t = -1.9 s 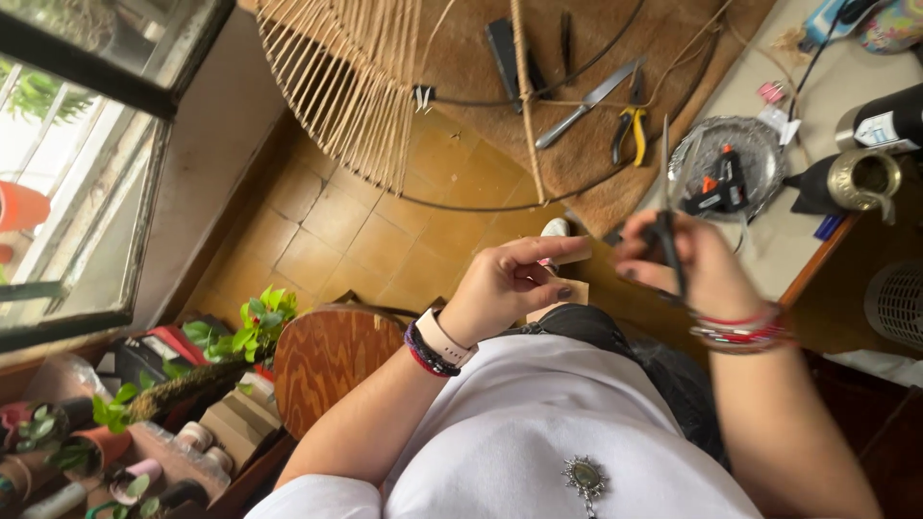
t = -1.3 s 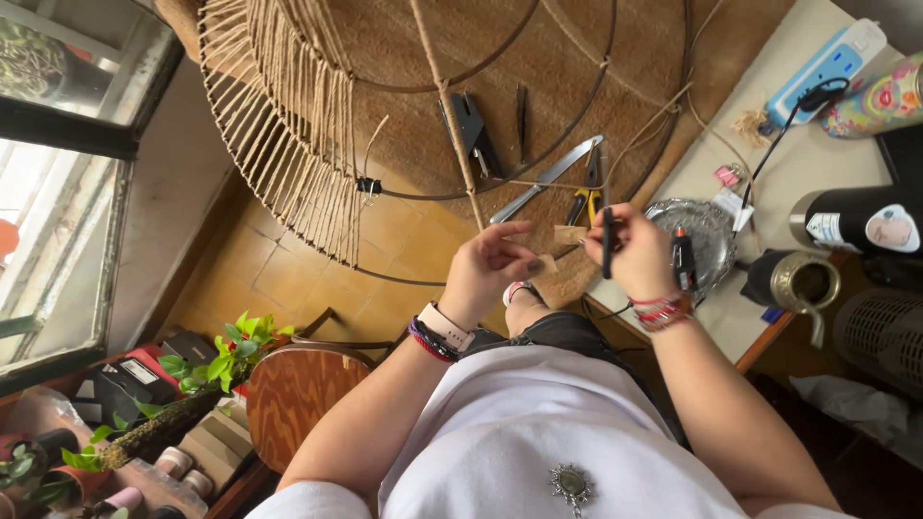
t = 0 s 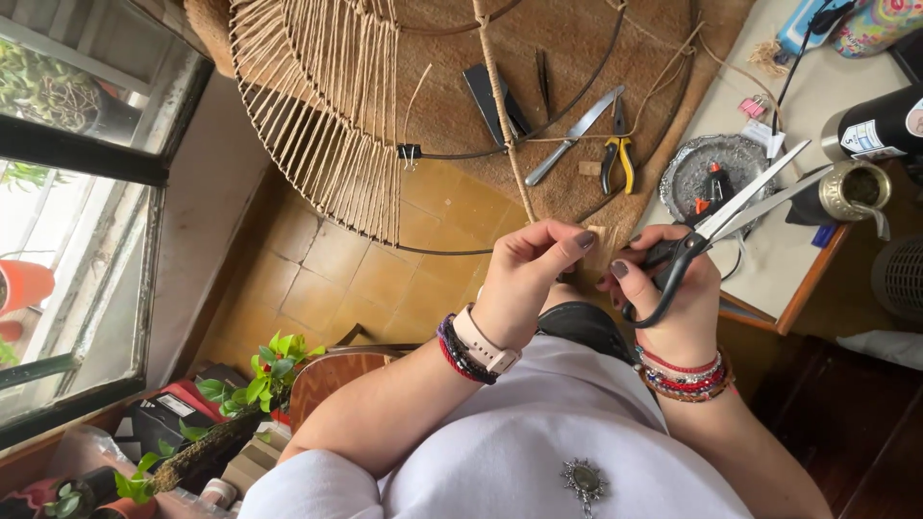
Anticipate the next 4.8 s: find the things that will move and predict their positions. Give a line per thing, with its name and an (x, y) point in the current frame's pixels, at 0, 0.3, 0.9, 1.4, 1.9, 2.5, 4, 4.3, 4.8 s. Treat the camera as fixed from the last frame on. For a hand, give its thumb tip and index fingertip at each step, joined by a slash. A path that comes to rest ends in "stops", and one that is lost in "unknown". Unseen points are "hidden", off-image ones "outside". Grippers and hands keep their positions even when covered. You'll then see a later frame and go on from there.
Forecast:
black-handled scissors: (698, 238) (625, 275) (606, 279) (604, 273) (605, 275) (603, 272) (689, 219) (694, 208) (675, 231)
small brown paper piece: (594, 235) (589, 242) (591, 252) (592, 247) (601, 244) (598, 239) hidden hidden (573, 166)
small brown paper piece: (588, 169) (588, 169) (588, 169) (588, 169) (588, 169) (588, 169) hidden (632, 144) (672, 184)
left hand: (593, 239)/(594, 244) (583, 235)/(581, 242) (589, 248)/(586, 255) (587, 241)/(584, 250) (594, 237)/(591, 244) (591, 236)/(588, 243) (579, 172)/(582, 167) (629, 156)/(625, 153) (657, 194)/(643, 198)
right hand: (616, 257)/(637, 250) (580, 321)/(580, 288) (566, 321)/(574, 303) (563, 311)/(568, 307) (572, 318)/(578, 296) (566, 313)/(571, 297) (648, 261)/(646, 263) (653, 247)/(650, 247) (626, 282)/(631, 256)

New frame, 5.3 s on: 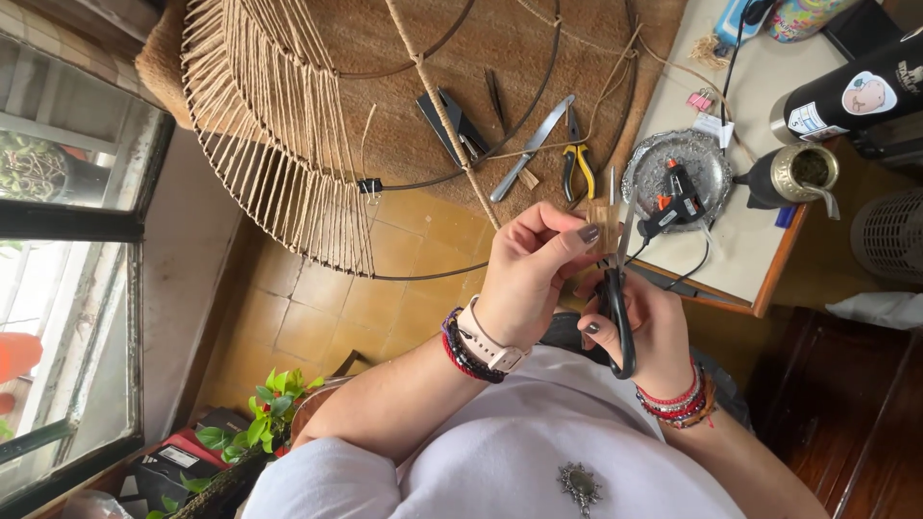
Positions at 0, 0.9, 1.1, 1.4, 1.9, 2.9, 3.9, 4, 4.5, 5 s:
black-handled scissors: (613, 267) (604, 266) (600, 274) (604, 282) (617, 263) (591, 135) stops
small brown paper piece: (601, 223) (591, 225) (580, 232) (526, 205) hidden hidden hidden hidden hidden hidden
long tan paper cord: hidden hidden hidden hidden hidden (647, 391) (719, 415) (702, 398) (624, 411) (601, 409)
left hand: (598, 235)/(587, 238) (581, 232)/(572, 234) (574, 232)/(567, 235) (521, 215)/(519, 210) (513, 228)/(512, 193) (631, 379)/(647, 378) (671, 402)/(700, 400) (602, 345)/(643, 338) (575, 382)/(571, 381) (590, 410)/(593, 399)
right hand: (574, 315)/(581, 296) (563, 306)/(573, 306) (563, 320)/(570, 324) (597, 293)/(568, 310) (582, 296)/(596, 276) (628, 422)/(660, 412) (733, 454)/(727, 444) (763, 484)/(759, 477) (683, 461)/(676, 455) (616, 431)/(618, 427)

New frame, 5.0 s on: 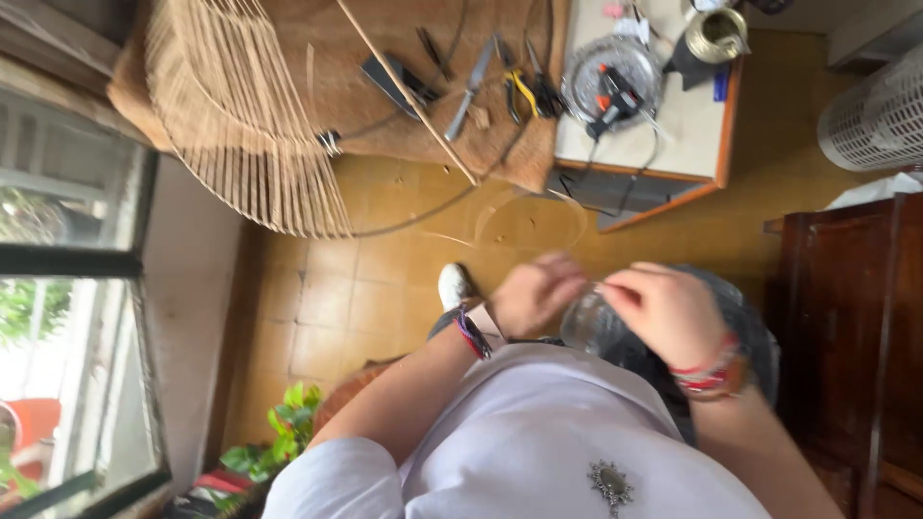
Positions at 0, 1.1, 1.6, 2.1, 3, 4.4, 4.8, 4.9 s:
long tan paper cord: (591, 281) (549, 244) (530, 255) (580, 249) (593, 241) (597, 249) (583, 238) (595, 244)
left hand: (582, 285)/(586, 285) (581, 273)/(572, 280) (573, 297)/(583, 249) (519, 264)/(516, 248) (506, 267)/(513, 207) (462, 246)/(446, 262) (499, 241)/(505, 236) (432, 244)/(418, 264)
right hand: (605, 290)/(608, 289) (576, 266)/(581, 276) (580, 289)/(583, 297) (655, 287)/(660, 295) (634, 266)/(619, 266) (734, 260)/(729, 267) (660, 264)/(652, 258) (724, 263)/(722, 263)

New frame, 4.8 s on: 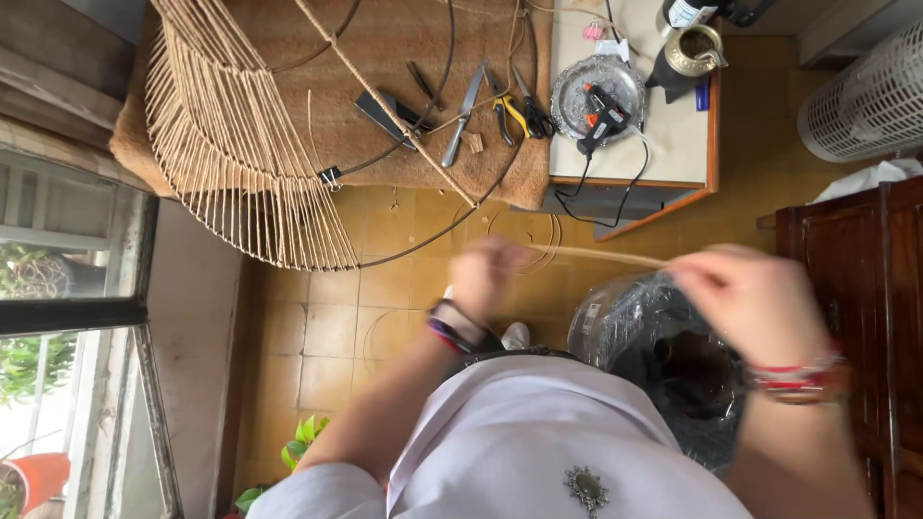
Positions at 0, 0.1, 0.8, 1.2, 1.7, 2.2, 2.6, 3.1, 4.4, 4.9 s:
long tan paper cord: (598, 255) (610, 260) (588, 269) (602, 298) (597, 294) (585, 286) (577, 270) (578, 258) (577, 244) (592, 264)
left hand: (513, 263)/(518, 258) (445, 271)/(432, 291) (586, 302)/(591, 271) (608, 310)/(601, 295) (611, 312)/(609, 294) (594, 299)/(592, 277) (506, 276)/(512, 226) (493, 282)/(494, 248) (476, 254)/(482, 257) (537, 283)/(540, 280)
right hand: (680, 277)/(671, 271) (743, 271)/(740, 271) (627, 292)/(625, 288) (617, 303)/(615, 305) (612, 297)/(613, 296) (600, 284)/(606, 287) (632, 279)/(632, 279) (658, 280)/(659, 280) (675, 250)/(676, 246) (663, 242)/(651, 204)

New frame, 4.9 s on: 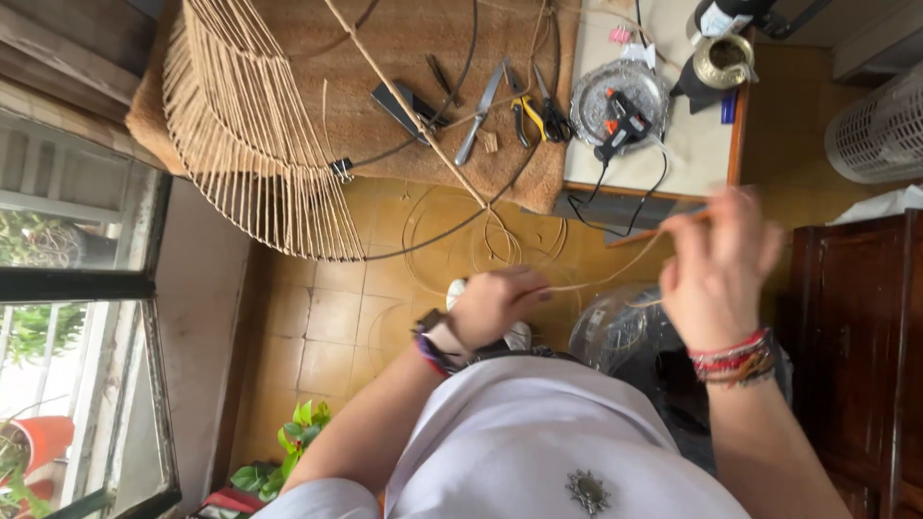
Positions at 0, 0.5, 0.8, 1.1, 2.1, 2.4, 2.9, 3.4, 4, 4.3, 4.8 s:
black-handled scissors: (549, 107) (549, 107) (549, 107) (549, 107) (818, 301) outside outside (839, 502) (796, 383) (635, 219) (492, 115)
long tan paper cord: (606, 278) (542, 280) (537, 227) (520, 202) (683, 307) (731, 393) (814, 427) (859, 490) (786, 338) (623, 209) (458, 144)
left hand: (547, 292)/(551, 289) (534, 286)/(538, 228) (523, 243)/(527, 245) (496, 195)/(506, 206) (649, 292)/(649, 308) (685, 368)/(685, 381) (784, 414)/(768, 433) (841, 474)/(836, 489) (764, 341)/(765, 357) (608, 222)/(625, 232) (451, 159)/(470, 160)
right hand: (682, 262)/(673, 223) (602, 291)/(582, 267) (592, 226)/(579, 204) (575, 154)/(575, 141) (752, 307)/(763, 305) (807, 400)/(841, 414) outside (733, 506)/(763, 479) (725, 415)/(765, 395) (622, 276)/(637, 240) (489, 183)/(502, 142)

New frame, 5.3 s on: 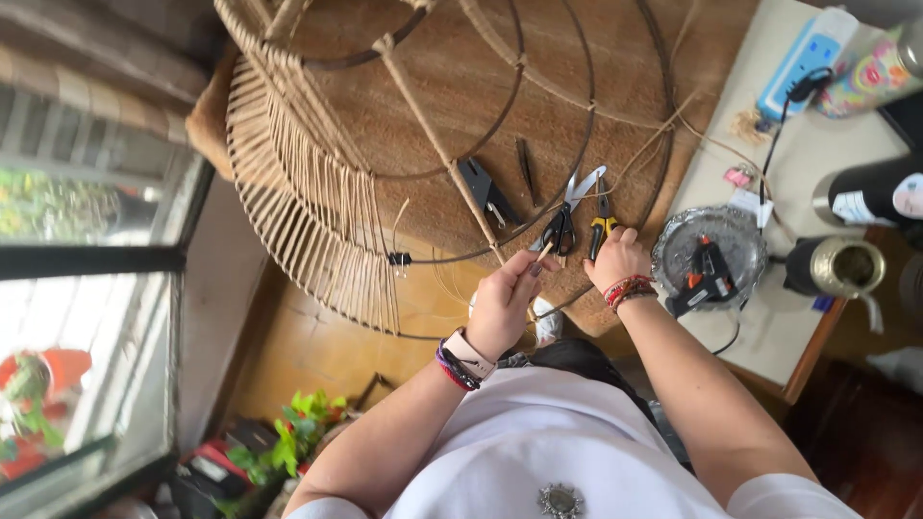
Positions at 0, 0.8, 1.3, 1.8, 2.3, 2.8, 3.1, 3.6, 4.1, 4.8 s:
yellow-handled pliers: (604, 225) (546, 306) (460, 297) (452, 315) (469, 311) (449, 306) (440, 303) (436, 305) (434, 300) (489, 257)
long tan paper cord: (542, 254) (470, 315) (391, 309) (409, 301) (413, 302) (396, 299) (389, 303) (389, 301) (387, 293) (427, 202)
left hand: (534, 270)/(555, 267) (464, 339)/(477, 330) (387, 332)/(416, 312) (397, 312)/(413, 327) (401, 322)/(415, 314) (386, 324)/(403, 316) (378, 326)/(393, 310) (377, 326)/(392, 312) (378, 303)/(394, 312) (408, 206)/(423, 183)
right hand: (587, 263)/(621, 231) (590, 314)/(549, 280) (506, 302)/(482, 276) (498, 329)/(471, 287) (512, 318)/(499, 292) (491, 316)/(479, 289) (485, 312)/(464, 280) (478, 314)/(464, 287) (477, 310)/(462, 284) (513, 284)/(512, 254)

